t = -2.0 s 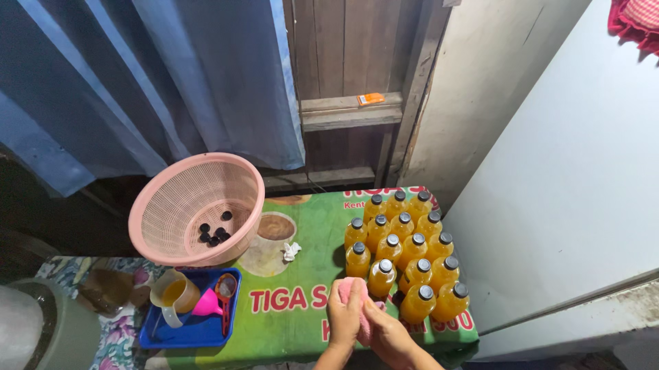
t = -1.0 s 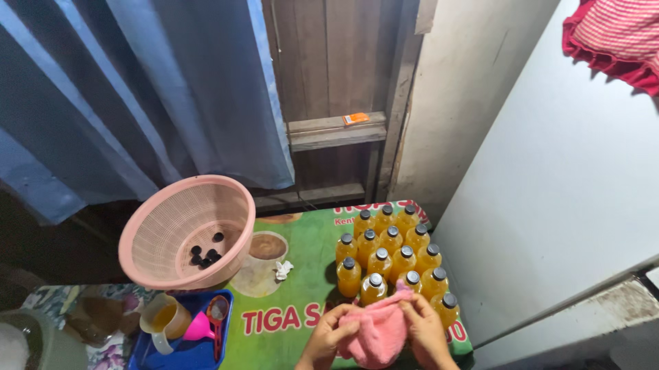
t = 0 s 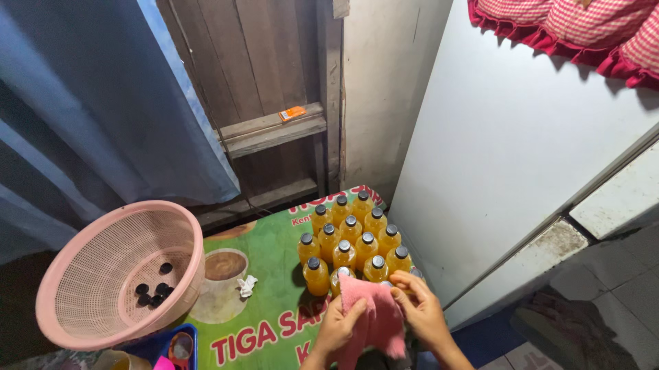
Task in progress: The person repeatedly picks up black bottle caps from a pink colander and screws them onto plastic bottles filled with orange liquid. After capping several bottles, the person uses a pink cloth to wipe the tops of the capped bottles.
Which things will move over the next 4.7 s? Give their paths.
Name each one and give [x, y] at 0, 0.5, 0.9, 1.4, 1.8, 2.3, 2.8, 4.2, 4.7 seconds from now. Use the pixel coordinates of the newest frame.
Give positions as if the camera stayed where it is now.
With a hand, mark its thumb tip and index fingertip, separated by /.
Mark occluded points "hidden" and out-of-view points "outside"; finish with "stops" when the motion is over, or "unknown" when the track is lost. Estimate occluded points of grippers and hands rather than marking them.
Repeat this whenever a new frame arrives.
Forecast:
pink cloth: [371, 319] [363, 317] [391, 272] [473, 271] [508, 283] [486, 308] [499, 301] [527, 331] [519, 322]
left hand: [364, 302]/[370, 299] [352, 306]/[349, 294] [387, 279]/[391, 262] [479, 282]/[472, 270] [485, 289]/[468, 269] [439, 286]/[437, 280] [470, 288]/[474, 283] [498, 320]/[498, 308] [493, 317]/[490, 319]
right hand: [392, 292]/[392, 276] [378, 305]/[370, 292] [415, 255]/[409, 241] [487, 260]/[473, 252] [518, 270]/[509, 262] [515, 297]/[512, 282] [515, 289]/[493, 281] [511, 308]/[494, 320] [519, 297]/[506, 279]

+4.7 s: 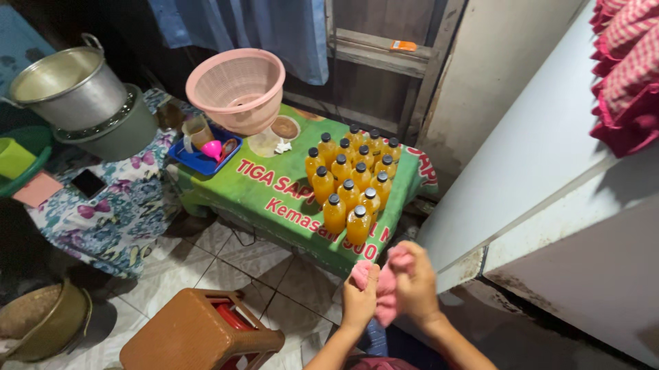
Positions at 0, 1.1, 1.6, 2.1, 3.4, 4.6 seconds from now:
pink cloth: [383, 283] [323, 243] [305, 198] [295, 185] [307, 193] [307, 193]
blue plastic tray: [205, 148] [205, 148] [205, 148] [205, 148] [214, 150] [259, 172]
left hand: [374, 268]/[374, 272] [252, 284]/[249, 274] [231, 256]/[230, 249] [229, 210]/[228, 207] [214, 167]/[219, 172] [259, 191]/[257, 197]
right hand: [400, 268]/[401, 245] [318, 238]/[315, 233] [293, 194]/[294, 191] [277, 173]/[288, 166] [230, 189]/[226, 175] [270, 205]/[276, 201]

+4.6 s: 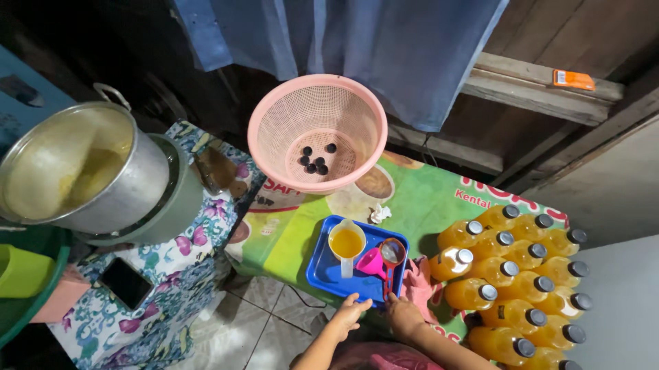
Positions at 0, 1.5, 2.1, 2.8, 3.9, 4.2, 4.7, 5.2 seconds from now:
pink cloth: [419, 288] [419, 288] [419, 288] [416, 288] [390, 298] [403, 294] [410, 296] [409, 297]
blue plastic tray: [357, 261] [369, 271] stops
left hand: [372, 299]/[357, 293] [370, 311]/[359, 282] [382, 332]/[375, 303] [384, 336]/[378, 307] [393, 290]/[397, 287] [403, 288]/[399, 285] [413, 298]/[419, 298] [419, 299]/[423, 296]
right hand: [386, 316]/[390, 305] [396, 309]/[397, 285] [398, 322]/[396, 304] [409, 304]/[415, 287] [399, 301]/[399, 291] [423, 289]/[423, 284] [419, 288]/[412, 283] [425, 289]/[421, 290]

